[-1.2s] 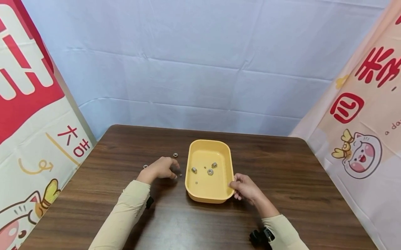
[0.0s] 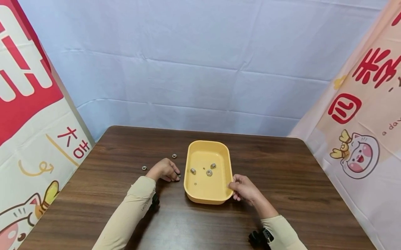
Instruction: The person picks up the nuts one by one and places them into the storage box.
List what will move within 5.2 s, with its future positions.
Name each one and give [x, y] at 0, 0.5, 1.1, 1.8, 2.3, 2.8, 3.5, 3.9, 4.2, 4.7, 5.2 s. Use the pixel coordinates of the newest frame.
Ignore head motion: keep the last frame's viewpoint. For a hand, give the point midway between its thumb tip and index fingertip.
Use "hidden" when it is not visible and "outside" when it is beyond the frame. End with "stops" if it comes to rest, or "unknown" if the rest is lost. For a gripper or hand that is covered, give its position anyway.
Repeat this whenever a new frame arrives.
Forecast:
tiny metal nut: [179, 176] [180, 176] [179, 175] [177, 172] [178, 169] [183, 169] [190, 168] hidden hidden hidden hidden
left hand: [184, 177] [185, 177] [184, 175] [181, 172] [182, 168] [188, 166] [196, 165] [196, 162] [199, 161] [205, 164] [207, 161]

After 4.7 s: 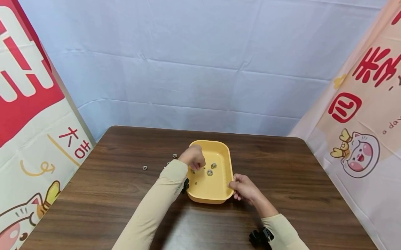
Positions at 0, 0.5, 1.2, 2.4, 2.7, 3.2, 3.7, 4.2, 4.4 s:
left hand: [205, 164] [208, 160] [211, 165] [210, 167] [205, 165] [199, 166] [186, 165] [177, 165] [173, 166]

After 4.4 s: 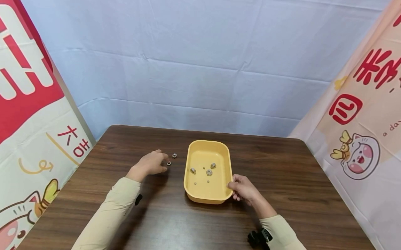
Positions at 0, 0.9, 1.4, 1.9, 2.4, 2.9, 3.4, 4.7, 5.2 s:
silver hex nut: [144, 167] [144, 167] [144, 167] [144, 167] [144, 168] [145, 165] [148, 164] [158, 166] [164, 164]
left hand: [172, 166] [156, 168] [151, 169] [149, 169] [150, 170] [150, 167] [153, 165] [163, 167] [169, 165]

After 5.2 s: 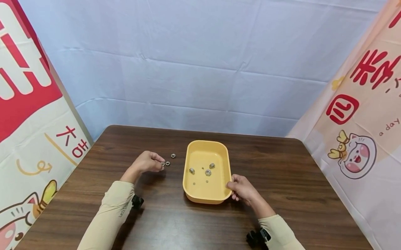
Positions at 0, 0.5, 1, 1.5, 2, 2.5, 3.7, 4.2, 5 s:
silver hex nut: [163, 164] [171, 164] [176, 164] [183, 166] [188, 164] [192, 166] hidden hidden [191, 178]
left hand: [167, 165] [175, 165] [181, 165] [188, 165] [193, 165] [197, 167] [199, 169] [202, 170] [206, 167]

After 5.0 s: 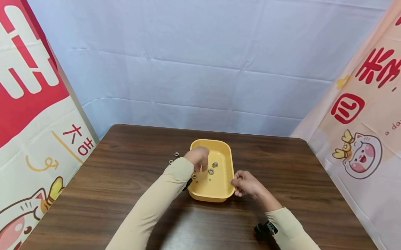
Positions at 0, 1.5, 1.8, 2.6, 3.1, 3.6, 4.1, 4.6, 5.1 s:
left hand: [209, 166] [207, 166] [204, 165] [193, 161] [185, 161] [179, 163] [176, 163] stops

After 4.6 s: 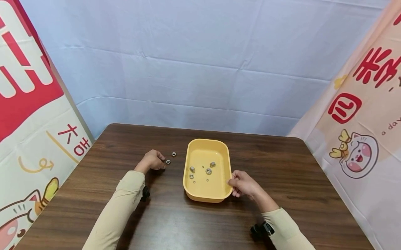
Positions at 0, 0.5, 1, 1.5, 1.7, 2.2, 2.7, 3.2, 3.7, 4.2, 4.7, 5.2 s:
silver hex nut: [168, 162] [168, 161] [169, 161] [169, 163] [169, 163] [169, 162] [169, 161] [171, 159] [175, 158] [179, 160] [182, 160] [185, 159]
left hand: [170, 164] [172, 163] [173, 163] [175, 164] [174, 164] [174, 162] [174, 162] [175, 160] [179, 159] [184, 161] [186, 161] [190, 159]

